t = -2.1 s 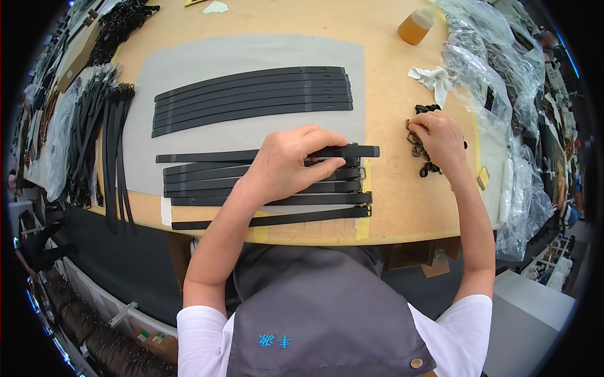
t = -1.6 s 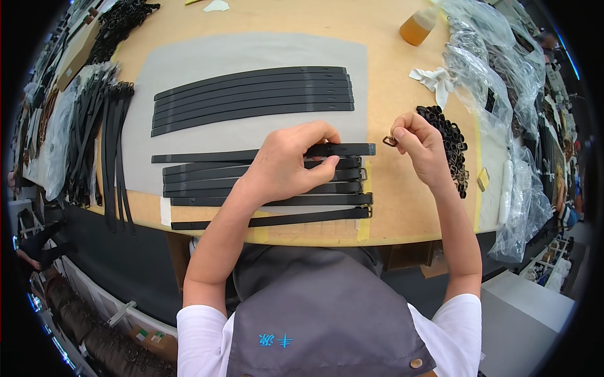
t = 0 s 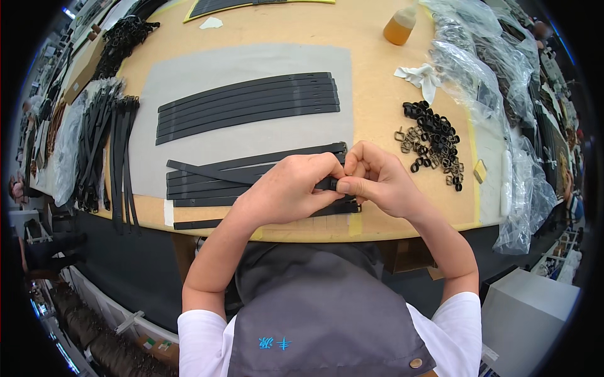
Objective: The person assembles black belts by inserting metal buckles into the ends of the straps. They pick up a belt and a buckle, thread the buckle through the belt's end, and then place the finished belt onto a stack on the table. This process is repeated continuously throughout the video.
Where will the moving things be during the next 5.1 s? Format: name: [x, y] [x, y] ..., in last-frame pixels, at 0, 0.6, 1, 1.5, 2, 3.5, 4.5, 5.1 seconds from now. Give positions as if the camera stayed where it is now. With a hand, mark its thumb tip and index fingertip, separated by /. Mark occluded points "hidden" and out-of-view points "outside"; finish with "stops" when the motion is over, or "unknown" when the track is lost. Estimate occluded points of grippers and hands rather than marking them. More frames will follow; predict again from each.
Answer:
black belt strap: [257, 180] [270, 173] [260, 183] [252, 184] [251, 181] [253, 181] [267, 177] [253, 140]
metal buckle: [340, 184] [344, 172] [345, 182] hidden hidden [363, 180] hidden [339, 122]
left hand: [336, 194]/[335, 179] [330, 182]/[326, 167] [330, 191]/[333, 176] [325, 188]/[324, 172] [325, 186]/[325, 172] [325, 190]/[328, 181] [314, 195]/[318, 168] [283, 138]/[286, 130]
right hand: [341, 182]/[347, 173] [378, 158]/[364, 155] [347, 179]/[340, 172] [338, 182]/[340, 183] [339, 178]/[341, 182] [337, 183]/[343, 190] [332, 184]/[350, 200] [410, 105]/[410, 98]

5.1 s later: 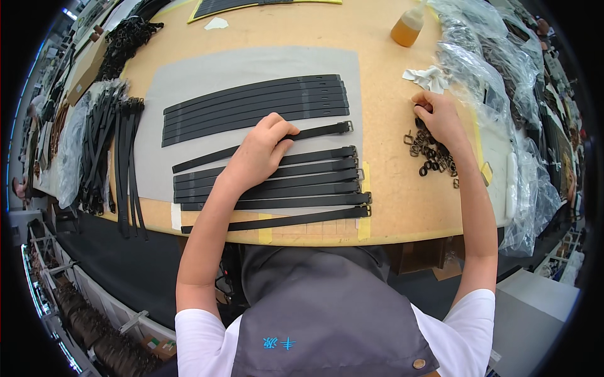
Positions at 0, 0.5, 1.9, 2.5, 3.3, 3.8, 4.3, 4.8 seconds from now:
metal buckle: [348, 126] [350, 140] hidden hidden [350, 139] stops
black belt strap: [253, 123] [253, 123] [273, 154] [265, 156] [264, 160] [267, 162] [269, 163] [266, 172]
black keeper loop: [416, 106] [380, 149] [341, 153] [337, 149] [332, 159] [338, 159] [337, 166] [335, 172]
metal buckle: hidden hidden hidden [404, 137] [383, 165] [377, 158] [368, 164] [351, 172]
left hand: [291, 142]/[295, 133] [290, 144]/[294, 139] [329, 162]/[330, 147] [323, 157]/[332, 137] [335, 169]/[337, 153] [343, 169]/[343, 154] [346, 172]/[348, 157] [347, 182]/[346, 165]
right hand: [417, 108]/[418, 100] [388, 149]/[386, 147] [347, 153]/[346, 140] [400, 142]/[405, 131] [389, 150]/[382, 155] [389, 148]/[383, 147] [372, 164]/[373, 159] [356, 177]/[357, 168]

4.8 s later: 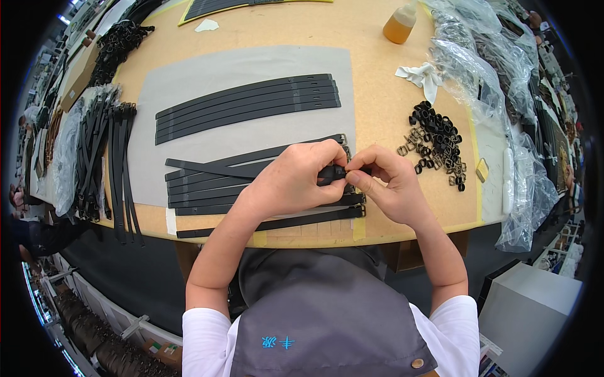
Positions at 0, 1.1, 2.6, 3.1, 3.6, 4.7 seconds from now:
black belt strap: [259, 174] [268, 170] [253, 179] [255, 179] [253, 181] [281, 199]
metal buckle: [344, 172] [348, 172] hidden hidden [365, 174] hidden
left hand: [340, 182]/[339, 165] [336, 183]/[338, 164] [325, 185]/[328, 171] [327, 186]/[330, 172] [330, 186]/[332, 171] [287, 213]/[290, 195]
right hand: [349, 178]/[351, 168] [375, 163]/[367, 157] [342, 178]/[344, 183] [342, 178]/[346, 183] [336, 177]/[344, 182] [331, 209]/[355, 217]

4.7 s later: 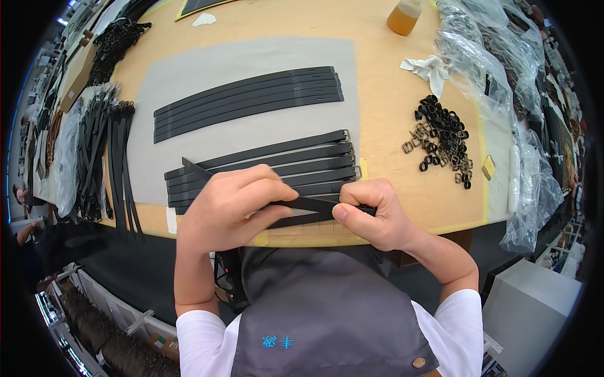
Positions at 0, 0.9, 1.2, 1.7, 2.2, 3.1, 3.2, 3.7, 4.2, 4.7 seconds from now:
black belt strap: [281, 199] [257, 169] [233, 175] stops
black belt strap: [246, 112] [246, 112] [245, 111] [247, 131] [260, 136] [265, 152] [265, 152] [260, 152] [257, 153] [255, 164]
black keeper loop: hidden hidden [381, 133] [376, 134] [367, 126] [328, 144] [327, 144] [323, 143] [323, 149] [328, 168]
metal buckle: hidden hidden hidden hidden hidden [408, 147] [408, 147] [397, 151] [387, 164] [373, 178]
left hand: [287, 213]/[291, 195] [265, 174]/[267, 161] [294, 112]/[294, 101] [293, 125]/[286, 120] [314, 136]/[320, 121] [335, 155]/[337, 136] [335, 155]/[336, 135] [332, 154]/[331, 137] [331, 157]/[332, 142] [331, 177]/[335, 162]
right hand: [334, 210]/[359, 218] [405, 115]/[407, 112] [389, 126]/[384, 123] [374, 136]/[374, 130] [376, 124]/[365, 113] [416, 149]/[420, 148] [410, 152]/[417, 152] [404, 153]/[405, 149] [394, 167]/[395, 162] [378, 179]/[379, 175]

